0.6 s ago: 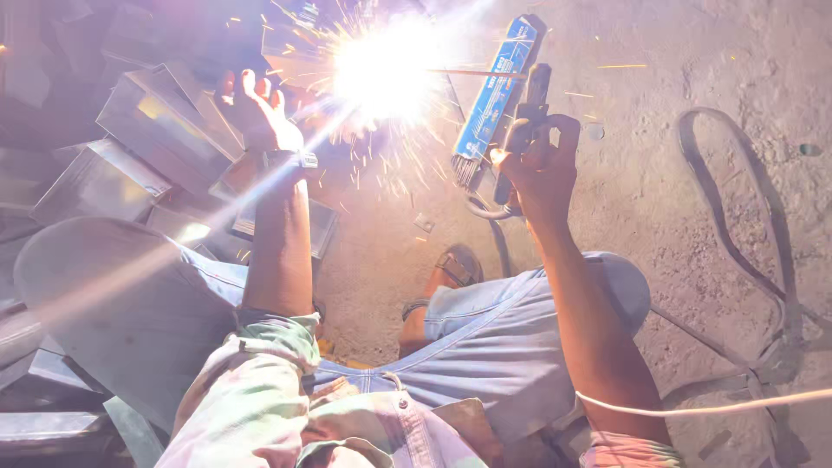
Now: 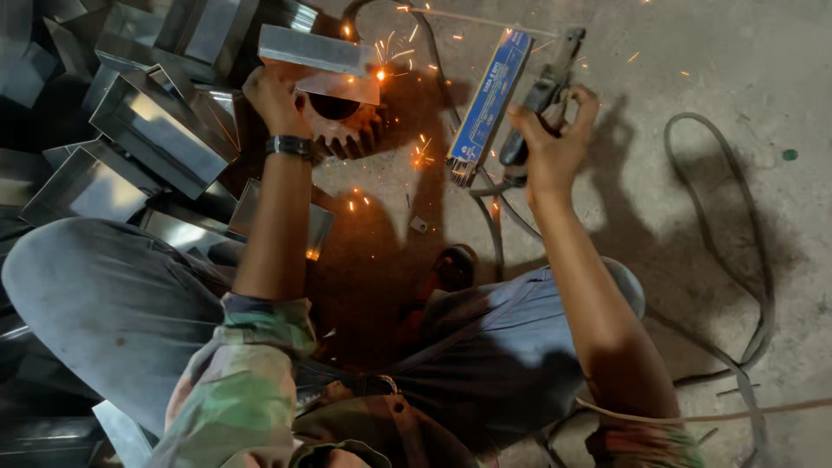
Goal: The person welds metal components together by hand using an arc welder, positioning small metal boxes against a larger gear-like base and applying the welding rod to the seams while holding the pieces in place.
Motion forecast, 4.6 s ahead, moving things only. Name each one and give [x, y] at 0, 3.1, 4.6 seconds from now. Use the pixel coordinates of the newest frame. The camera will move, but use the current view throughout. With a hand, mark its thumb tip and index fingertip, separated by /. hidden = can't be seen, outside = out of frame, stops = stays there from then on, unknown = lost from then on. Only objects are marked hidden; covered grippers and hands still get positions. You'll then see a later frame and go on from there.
right hand: [516, 111]/[560, 91] [524, 106]/[541, 82] [514, 110]/[529, 89]

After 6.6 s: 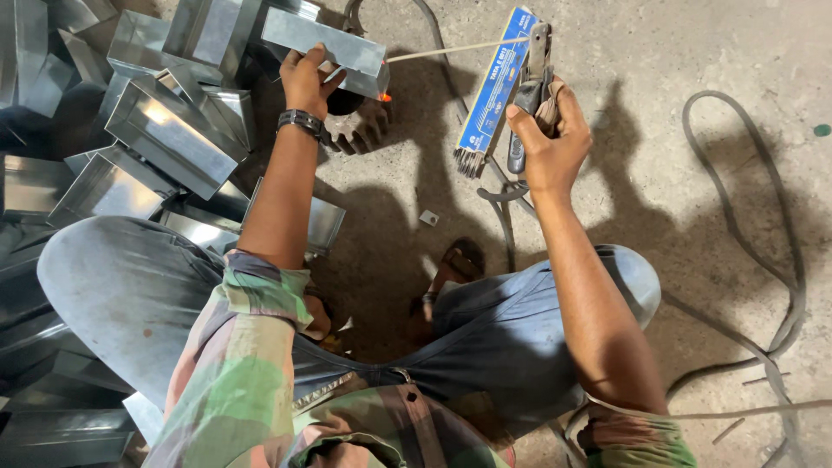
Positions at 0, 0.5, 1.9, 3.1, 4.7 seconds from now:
electrode holder with welding rod: [530, 94] [527, 90] [546, 87] [526, 79] [606, 96]
folded sheet-metal box: [325, 52] [327, 48] [311, 55] [319, 68] [331, 103]
left hand: [317, 47]/[315, 54] [245, 50]/[230, 50] [290, 35]/[281, 24] unknown
right hand: [514, 110]/[535, 84] [510, 107]/[529, 84] [529, 95]/[540, 91] [508, 114]/[527, 80] [600, 84]/[599, 94]

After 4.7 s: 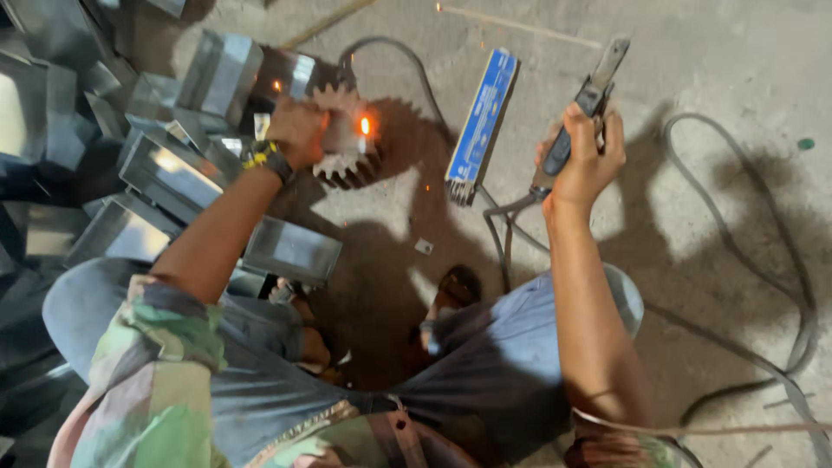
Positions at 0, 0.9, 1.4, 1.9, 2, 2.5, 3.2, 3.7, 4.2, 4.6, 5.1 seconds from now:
electrode holder with welding rod: [584, 114] [599, 128] [571, 110] [550, 115] [550, 118] [532, 125] [504, 114] [503, 110] stops
folded sheet-metal box: [202, 169] [202, 169] [202, 169] [226, 172] [230, 168] [306, 106] [318, 87] stops
left hand: [317, 133]/[317, 123] outside [307, 203]/[301, 197] [246, 186]/[232, 190] [242, 171]/[235, 176] [347, 96]/[343, 94] [245, 126]/[229, 128] [223, 117]/[208, 117] [225, 118]/[211, 117] stops
right hand: [576, 103]/[577, 113] [606, 113]/[601, 119] [578, 96]/[573, 105] [553, 103]/[554, 107] [549, 104]/[550, 106] [523, 116]/[531, 115] [488, 126]/[507, 103] [487, 122]/[506, 103] [484, 123]/[504, 99] [488, 127]/[505, 95] [485, 122]/[497, 100]

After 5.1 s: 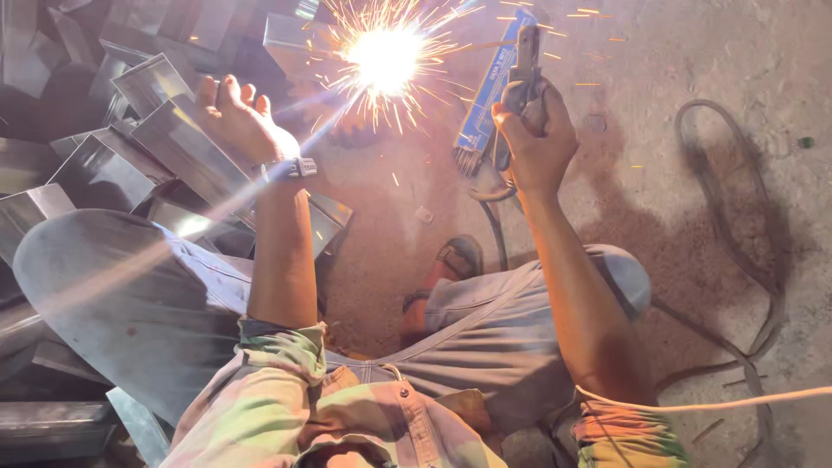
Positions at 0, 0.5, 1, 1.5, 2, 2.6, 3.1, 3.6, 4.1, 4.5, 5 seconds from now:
electrode holder with welding rod: [520, 94] [532, 93] [532, 99] [520, 96] [514, 89] [518, 89] [524, 88] [530, 90] [516, 97] [514, 97] [501, 99]
folded sheet-metal box: [322, 52] [312, 59] [317, 75] [323, 74] [313, 61] [313, 61] [313, 61] [322, 71] [316, 85] [304, 52] [307, 44]
left hand: [229, 83]/[209, 81] [286, 53]/[286, 59] [326, 48]/[324, 42] [333, 53]/[330, 22] outside outside outside [327, 98]/[315, 72] [298, 55]/[310, 72] [288, 43]/[288, 47] [293, 34]/[290, 39]
right hand: [501, 110]/[515, 88] [511, 100]/[528, 85] [512, 105]/[532, 94] [501, 112]/[529, 81] [492, 108]/[517, 78] [499, 114]/[521, 73] [502, 105]/[523, 83] [508, 104]/[533, 82] [496, 112]/[525, 82] [492, 112]/[522, 83] [478, 117]/[510, 81]

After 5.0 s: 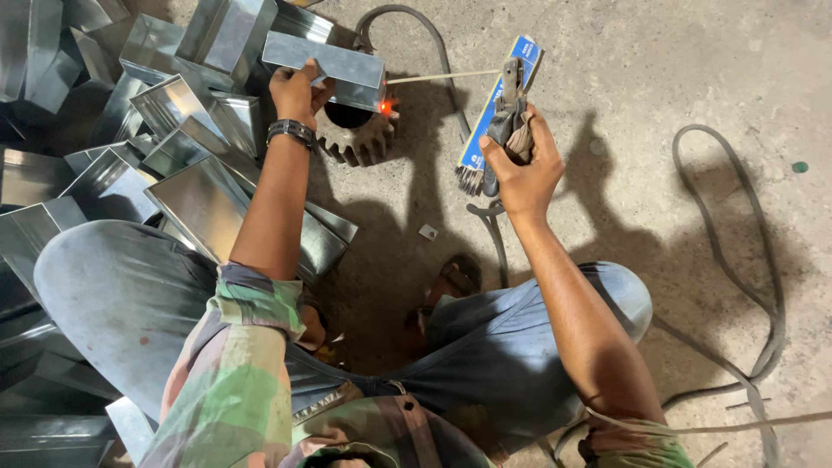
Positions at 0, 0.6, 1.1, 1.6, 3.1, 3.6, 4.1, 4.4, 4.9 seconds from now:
electrode holder with welding rod: [506, 122] [500, 117] [503, 120] [502, 117] [495, 126] [494, 123] [498, 124] [520, 117] [555, 110]
folded sheet-metal box: [325, 70] [334, 76] [334, 76] [334, 76] [334, 76] [334, 76] [334, 76] [334, 76] [330, 92]
left hand: [310, 63]/[306, 68] [252, 63]/[233, 59] [255, 60]/[236, 56] [266, 66]/[250, 63] unknown
right hand: [484, 139]/[514, 106] [478, 139]/[513, 99] [485, 144]/[508, 103] [489, 146]/[511, 104] [476, 143]/[509, 114] [476, 141]/[508, 108] [483, 150]/[509, 111] [502, 132]/[538, 101] [538, 112]/[572, 97]

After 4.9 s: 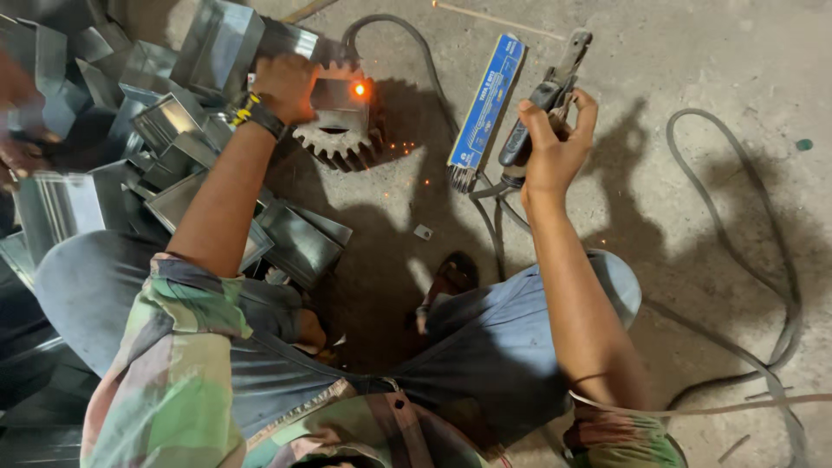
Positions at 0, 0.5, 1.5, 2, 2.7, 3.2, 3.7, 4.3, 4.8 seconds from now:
electrode holder with welding rod: [546, 104] [574, 119] [569, 110] [567, 106] [547, 110] [509, 114] [487, 120] [490, 116] [488, 112]
folded sheet-metal box: [316, 94] [337, 124] hidden hidden hidden hidden hidden hidden hidden
folded sheet-metal box: [208, 224] [208, 224] [197, 222] [210, 205] [317, 107] [335, 76] [327, 63] stops
left hand: [314, 112]/[316, 70] [316, 126]/[321, 106] [248, 178]/[210, 187] [222, 177]/[217, 179] [305, 99]/[310, 109] [314, 68]/[308, 78] [232, 64]/[216, 63] [239, 66]/[220, 61] [241, 64]/[225, 64]
right hand: [528, 107]/[563, 89] [569, 107]/[594, 104] [569, 93]/[589, 96] [565, 90]/[585, 90] [542, 100]/[558, 98] [491, 128]/[524, 104] [468, 135]/[503, 107] [473, 136]/[501, 104] [469, 132]/[493, 105]

